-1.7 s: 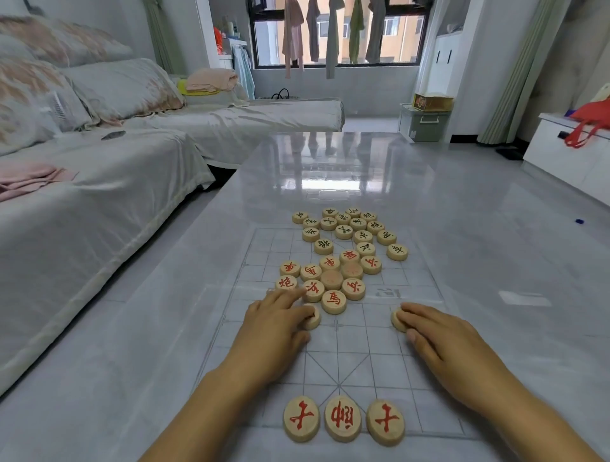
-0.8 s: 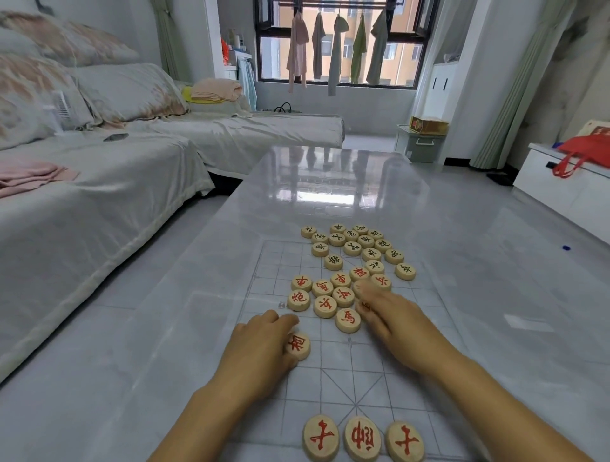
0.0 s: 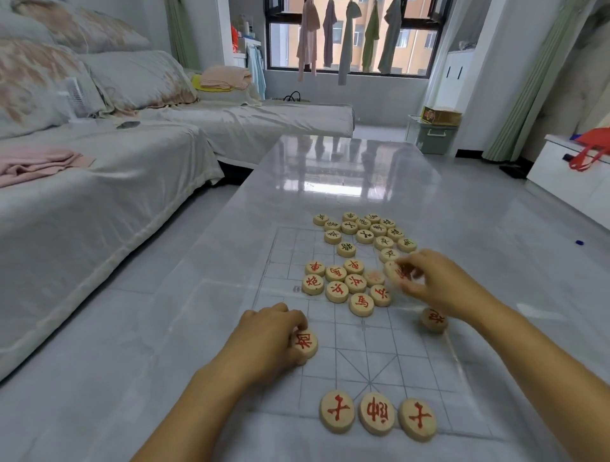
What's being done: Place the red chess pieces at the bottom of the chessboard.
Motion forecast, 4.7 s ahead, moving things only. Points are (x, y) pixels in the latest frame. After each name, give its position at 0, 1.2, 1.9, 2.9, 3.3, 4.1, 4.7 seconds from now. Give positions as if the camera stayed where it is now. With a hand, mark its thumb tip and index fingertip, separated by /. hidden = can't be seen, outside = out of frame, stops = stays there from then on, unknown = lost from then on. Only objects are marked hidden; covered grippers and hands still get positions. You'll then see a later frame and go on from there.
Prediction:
red elephant chess piece: (304, 343) (293, 391) (294, 398) (295, 403) stops
red elephant chess piece: (394, 271) (460, 407) (461, 420) (461, 425) stops
red chariot chess piece: (315, 269) (315, 269) (315, 269) (315, 269) (315, 269) (315, 269) (301, 299)
red cannon chess piece: (313, 284) (313, 284) (313, 284) (313, 284) (313, 284) (313, 284) (302, 322)
left hand: (312, 343)/(314, 313) (302, 412)/(308, 381) (299, 418)/(311, 382) (304, 424)/(311, 386) (309, 409)/(303, 369) (310, 316)/(309, 306) (307, 319)/(297, 295)
right hand: (391, 276)/(389, 266) (459, 423)/(447, 390) (458, 445)/(452, 412) (458, 447)/(452, 417) (463, 461)/(451, 410) (347, 285)/(331, 265) (317, 307)/(301, 289)

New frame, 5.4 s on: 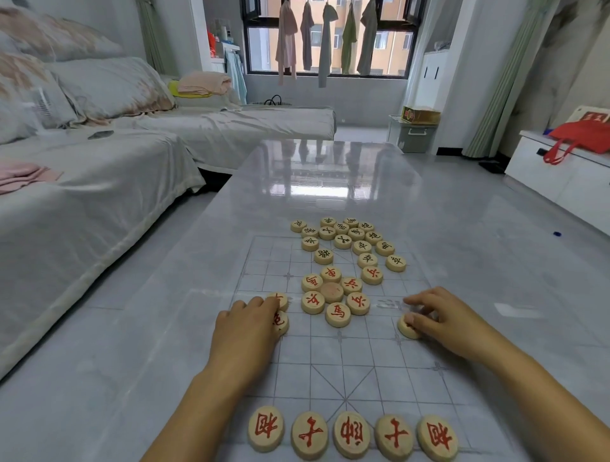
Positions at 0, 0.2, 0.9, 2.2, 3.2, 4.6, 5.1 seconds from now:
red horse chess piece: (312, 283) (312, 283) hidden hidden (216, 400) (221, 428) (222, 427)
red horse chess piece: (338, 313) (338, 313) (338, 313) (456, 380) (485, 433) (483, 440) (482, 439)
left hand: (279, 311)/(279, 294) (280, 310)/(281, 291) (272, 317)/(275, 293) (346, 325)/(362, 295) (235, 406)/(238, 385) (224, 402)/(222, 379) (276, 328)/(295, 302)
right hand: (402, 312)/(397, 296) (393, 303)/(394, 288) (301, 280)/(317, 273) (447, 391)/(443, 366) outside/(474, 417) outside/(468, 415) (459, 374)/(458, 373)

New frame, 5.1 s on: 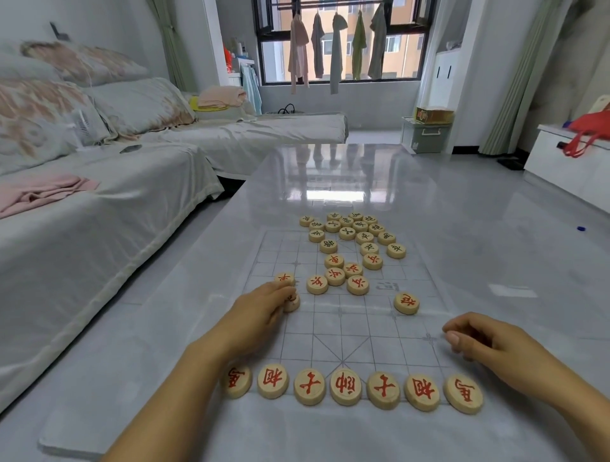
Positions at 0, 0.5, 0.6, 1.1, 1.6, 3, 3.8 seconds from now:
red chariot chess piece: (284, 280) (284, 280) (284, 280) (284, 280) (284, 280) (246, 310) (240, 316)
red chariot chess piece: (334, 261) (334, 261) (334, 261) (334, 261) (334, 261) hidden (484, 350)
left hand: (282, 301)/(299, 281) (287, 299)/(298, 276) (284, 300)/(295, 274) (272, 300)/(284, 271) (264, 292)/(277, 268) (243, 316)/(258, 308) (247, 312)/(246, 305)
right hand: (439, 334)/(441, 335) (433, 308)/(426, 306) (426, 306)/(414, 297) (419, 308)/(403, 279) (419, 313)/(398, 288) (379, 268)/(360, 272) (475, 352)/(473, 341)

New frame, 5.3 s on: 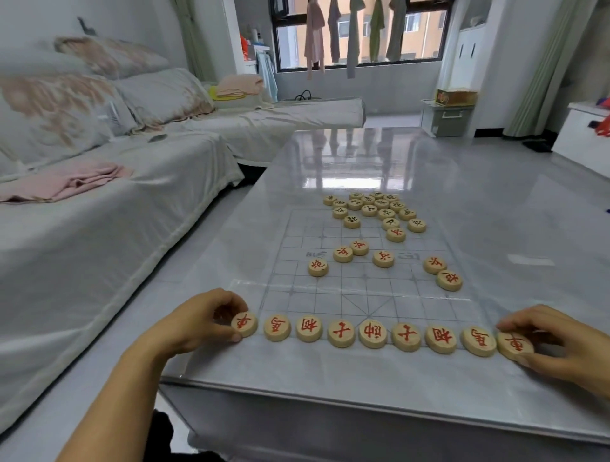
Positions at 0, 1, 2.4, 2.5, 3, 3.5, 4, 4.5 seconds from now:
red cannon chess piece: (318, 267) (318, 267) hidden hidden (281, 264) (281, 264) (283, 266) (285, 268)
red cannon chess piece: (449, 280) (449, 280) (454, 284) (462, 284) (466, 283) (465, 281) (456, 291) (452, 297)
left hand: (240, 339)/(247, 312) (248, 342)/(256, 308) (323, 267)/(331, 252) (314, 268)/(318, 251) (289, 271)/(289, 253) (284, 270)/(279, 249) (288, 263)/(282, 252) (288, 267)/(283, 254)
right hand: (505, 367)/(495, 328) (536, 365)/(492, 320) (441, 280)/(443, 255) (447, 277)/(451, 256) (454, 286)/(456, 261) (453, 284)/(457, 268) (450, 298)/(445, 279) (446, 306)/(440, 285)

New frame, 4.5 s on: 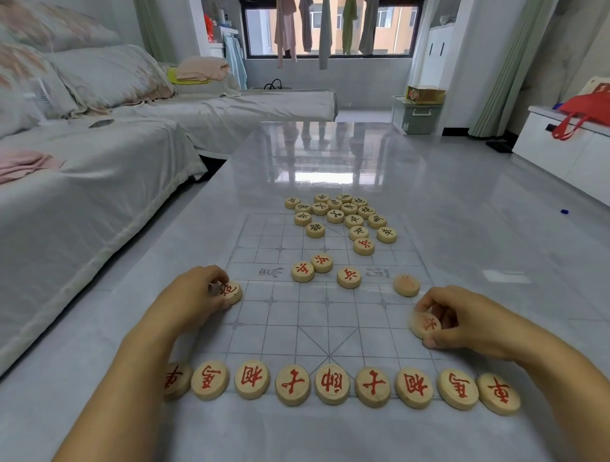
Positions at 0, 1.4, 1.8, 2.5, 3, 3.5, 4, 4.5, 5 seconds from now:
red cannon chess piece: (230, 291) (237, 319) (231, 322) stops
red soldier chess piece: (407, 285) (407, 285) (407, 285) (407, 285) (407, 285) (419, 281) (430, 284) (427, 283) (430, 289)
left hand: (233, 291)/(228, 274) (237, 332)/(241, 295) (238, 335)/(241, 309) (231, 336)/(238, 306) (243, 316)/(238, 292) (253, 294)/(246, 265) (258, 297)/(253, 267) (279, 297)/(280, 272) (330, 290)/(346, 269)
right hand: (419, 339)/(412, 315) (417, 343)/(411, 316) (418, 342)/(411, 315) (418, 340)/(414, 313) (426, 283)/(413, 268) (436, 288)/(413, 271) (432, 291)/(430, 263) (424, 287)/(426, 267) (429, 292)/(424, 275)

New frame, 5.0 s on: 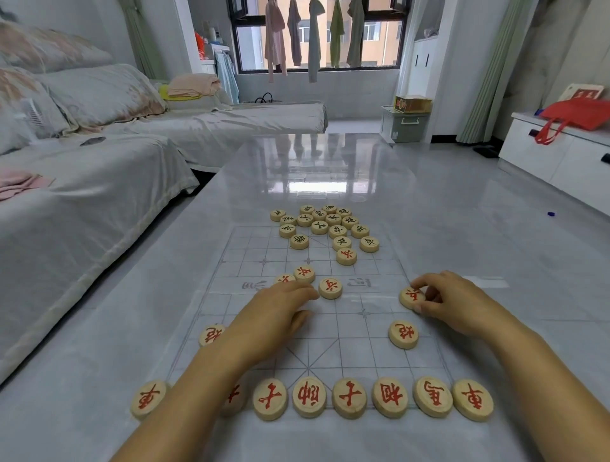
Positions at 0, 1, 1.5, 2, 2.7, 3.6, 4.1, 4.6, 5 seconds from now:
red soldier chess piece: (412, 297) (424, 309) stops
red soldier chess piece: (331, 288) (355, 301) (367, 309) (366, 309) (368, 311) (368, 311) hidden hidden hidden
red soldier chess piece: (284, 281) (284, 281) (284, 281) (284, 281) (288, 284) (226, 294) (225, 298) (255, 307) (257, 308)
red soldier chess piece: (304, 274) (304, 274) (304, 274) (304, 274) (304, 274) (304, 274) (311, 309) stops
left hand: (311, 302)/(327, 281) (367, 314)/(356, 283) (381, 319)/(361, 293) (375, 322)/(361, 287) (294, 289)/(288, 266) (226, 290)/(231, 274) (226, 301)/(234, 280) (258, 314)/(260, 281) (265, 317)/(262, 290)
right hand: (410, 300)/(406, 283) (421, 314)/(416, 296) (418, 313)/(416, 296) (419, 315)/(416, 297) (417, 305)/(414, 273) (308, 269)/(287, 251) (292, 319)/(301, 293) stops

